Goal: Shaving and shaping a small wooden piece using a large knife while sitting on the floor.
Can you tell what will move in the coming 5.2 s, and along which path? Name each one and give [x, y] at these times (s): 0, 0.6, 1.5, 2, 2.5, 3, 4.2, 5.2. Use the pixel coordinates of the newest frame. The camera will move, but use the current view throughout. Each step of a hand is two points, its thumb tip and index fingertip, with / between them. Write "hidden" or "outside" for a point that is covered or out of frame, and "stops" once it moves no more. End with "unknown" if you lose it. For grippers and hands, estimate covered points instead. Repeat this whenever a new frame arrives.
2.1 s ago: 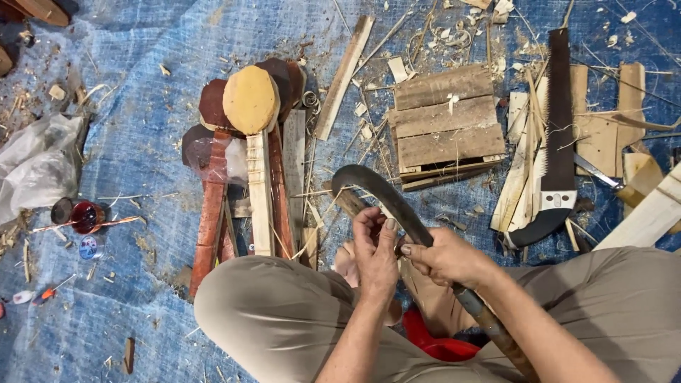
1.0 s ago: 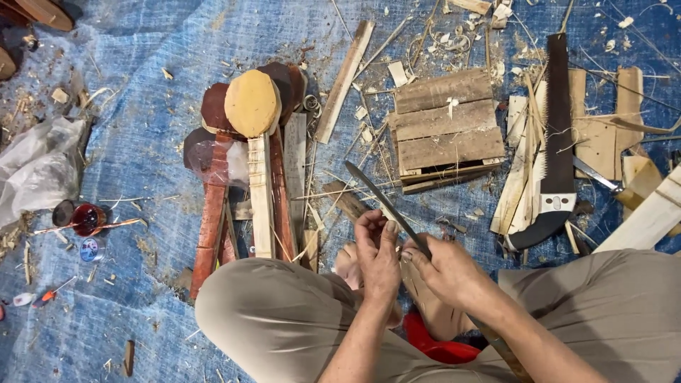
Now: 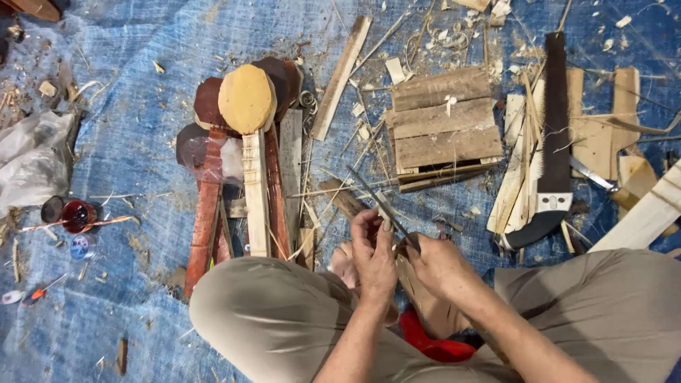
right hand: [406, 258]/[406, 249] [411, 259]/[409, 259] [406, 260]/[408, 253] [413, 261]/[413, 278] [414, 259]/[409, 257] [409, 255]/[413, 266] [412, 256]/[407, 256] [410, 253]/[416, 262]

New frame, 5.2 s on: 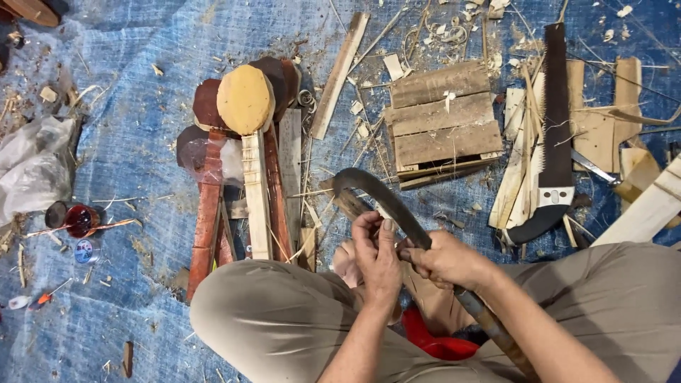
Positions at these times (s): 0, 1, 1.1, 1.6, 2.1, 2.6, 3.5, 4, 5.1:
large hooked knife with wooden handle: [421, 238] [419, 244] [424, 249] [421, 242] [416, 241] [422, 251] [419, 248] [420, 245] [472, 240]
small pale wooden piece: [384, 216] [384, 216] [383, 215] [385, 217] [386, 218] [384, 218] [383, 217] [383, 218] [430, 195]
left hand: [389, 220]/[379, 214] [387, 222]/[380, 215] [387, 221]/[378, 214] [388, 222]/[380, 217] [389, 222]/[380, 214] [387, 223]/[379, 216] [387, 223]/[379, 216] [387, 225]/[379, 218] [443, 209]/[414, 183]
right hand: [411, 252]/[417, 260] [412, 253]/[413, 262] [412, 256]/[408, 259] [411, 250]/[417, 264] [414, 257]/[413, 259] [414, 260]/[408, 261] [413, 262]/[409, 256] [410, 252]/[420, 269] [450, 243]/[450, 263]

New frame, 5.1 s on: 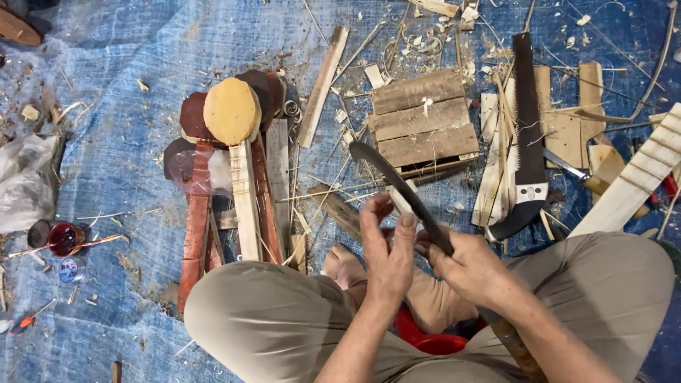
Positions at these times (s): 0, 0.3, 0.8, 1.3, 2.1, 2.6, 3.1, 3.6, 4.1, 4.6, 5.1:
large hooked knife with wooden handle: [444, 244] [458, 192] [456, 174] [468, 173] [476, 161] [461, 164] [491, 171] [469, 175] [477, 168] [477, 173] [528, 169]
small pale wooden piece: [402, 202] [423, 152] [430, 133] [437, 117] [431, 121] [415, 122] [437, 133] [435, 124] [449, 129] [449, 131] [489, 128]
left hand: [414, 214]/[388, 193] [429, 155]/[415, 140] [441, 136]/[417, 121] [444, 120]/[426, 105] [377, 108]/[364, 80] unknown
right hand: [424, 248]/[425, 267] [441, 201]/[438, 218] [441, 185]/[434, 182] [458, 185]/[451, 183] [465, 168]/[465, 155] [447, 170]/[443, 165] [467, 178]/[466, 176] [458, 177]/[452, 190] [471, 181]/[460, 182] [473, 183]/[461, 183] [515, 171]/[504, 168]

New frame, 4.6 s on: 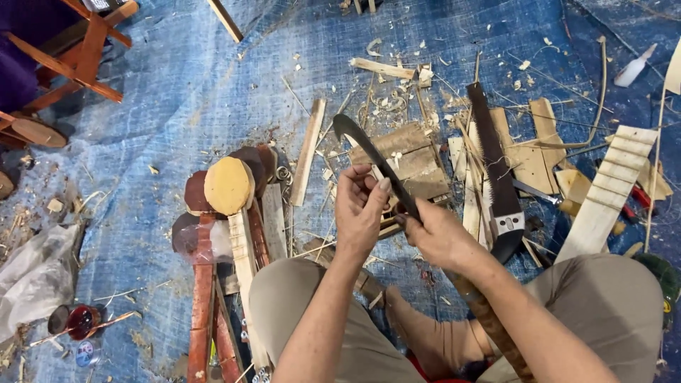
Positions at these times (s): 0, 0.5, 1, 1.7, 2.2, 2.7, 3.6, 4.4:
large hooked knife with wooden handle: [412, 209] [452, 200] [510, 192] [461, 184] [468, 204] [466, 211] stops
small pale wooden piece: [379, 176] [421, 167] [485, 156] [442, 153] [431, 159] [426, 155] stops
left hand: [385, 179]/[369, 167] [416, 189]/[408, 158] [483, 177]/[477, 139] [440, 156]/[434, 148] [435, 162]/[427, 156] [431, 156]/[423, 153] [426, 154]/[421, 153] [425, 153]/[421, 154]
right hand: [408, 218]/[401, 219] [441, 204]/[434, 202] [498, 196]/[491, 192] [463, 194]/[471, 179] [463, 212]/[457, 216] [458, 220]/[457, 220] stops

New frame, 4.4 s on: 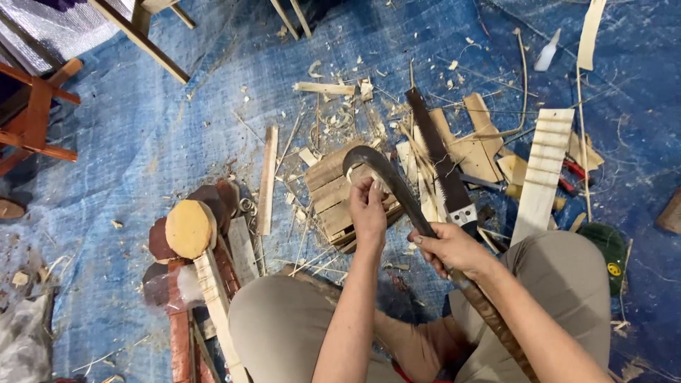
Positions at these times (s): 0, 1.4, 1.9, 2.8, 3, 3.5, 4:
right hand: [419, 241]/[414, 242] [417, 240]/[418, 248] [421, 242]/[419, 248] [424, 239]/[420, 245] [424, 238]/[422, 246] [427, 242]/[428, 248] [430, 238]/[423, 235]

